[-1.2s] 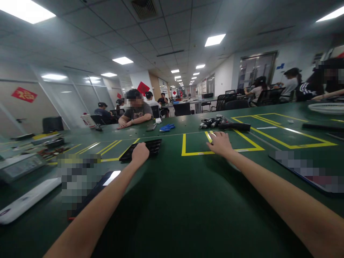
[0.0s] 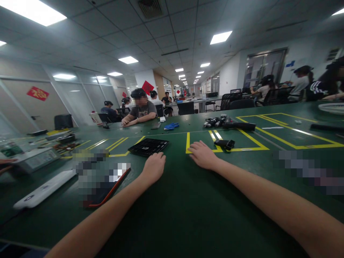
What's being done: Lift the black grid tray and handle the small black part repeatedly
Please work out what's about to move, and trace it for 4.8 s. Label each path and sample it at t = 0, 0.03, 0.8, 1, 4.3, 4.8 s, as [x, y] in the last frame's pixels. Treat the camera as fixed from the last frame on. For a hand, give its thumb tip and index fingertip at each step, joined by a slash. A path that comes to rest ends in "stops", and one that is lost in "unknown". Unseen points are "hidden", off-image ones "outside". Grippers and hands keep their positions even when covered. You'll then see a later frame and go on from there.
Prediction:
black grid tray: [148, 147] [148, 147] [148, 147] [151, 147] [189, 159] [189, 160]
left hand: [165, 163]/[166, 162] [163, 162]/[164, 162] [146, 147]/[147, 148] [145, 143]/[143, 145] [180, 157]/[177, 163] [174, 157]/[173, 158]
right hand: [192, 155]/[188, 151] [195, 151]/[191, 147] [220, 142]/[224, 142] [219, 142]/[224, 139] unknown

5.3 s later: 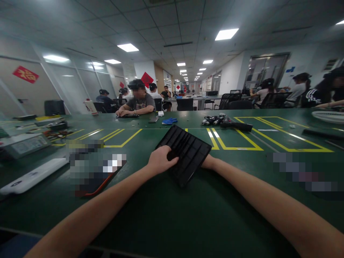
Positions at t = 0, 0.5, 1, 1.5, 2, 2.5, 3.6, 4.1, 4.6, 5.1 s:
black grid tray: [184, 154] [149, 138] [149, 139] [149, 139] [149, 139] [149, 139] [157, 138] [192, 145] [194, 150] [192, 150]
small black part: hidden [219, 139] [222, 143] [222, 143] [222, 143] [218, 142] [208, 142] hidden hidden hidden
left hand: [177, 156]/[171, 154] [153, 139]/[146, 141] [166, 157]/[174, 155] [186, 181]/[195, 164] [189, 186]/[193, 181] [183, 162]/[182, 152] [161, 139]/[155, 141] [186, 148]/[183, 146] [187, 154]/[183, 149] [174, 151]/[172, 155]

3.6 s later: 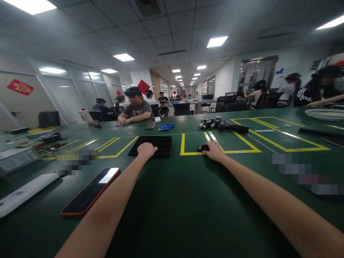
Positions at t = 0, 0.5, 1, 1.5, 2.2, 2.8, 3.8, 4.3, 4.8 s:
black grid tray: [152, 145] [187, 152] [189, 158] [188, 159] [189, 158] [189, 158] [185, 156] [184, 154] [178, 147]
left hand: [157, 147]/[151, 149] [183, 155]/[180, 153] [183, 161]/[180, 157] [170, 159]/[168, 163] [174, 162]/[177, 163] [177, 161]/[179, 160] [174, 161]/[176, 160] [171, 153]/[169, 154] [170, 154]/[165, 152]
right hand: [203, 150]/[204, 145] [190, 158]/[186, 152] unknown

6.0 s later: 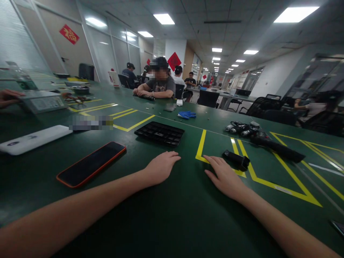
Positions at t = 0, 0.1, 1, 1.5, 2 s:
left hand: [173, 165]/[182, 160] [182, 176]/[188, 169] [174, 165]/[172, 166] [163, 136]/[163, 143] unknown
right hand: [207, 170]/[203, 157] [207, 171]/[203, 159] [207, 171]/[202, 163] [221, 160]/[217, 152] [228, 158]/[230, 154]

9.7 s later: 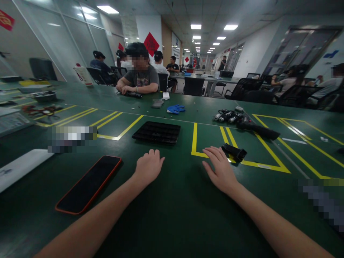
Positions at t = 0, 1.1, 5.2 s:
black grid tray: [157, 133] [159, 133] [192, 149]
small black part: [234, 153] [228, 151] [219, 154]
left hand: [164, 157]/[158, 157] [163, 134]/[155, 133] [184, 150]/[178, 146]
right hand: [205, 162]/[202, 150] [226, 151]/[230, 145] [219, 154]/[217, 139]

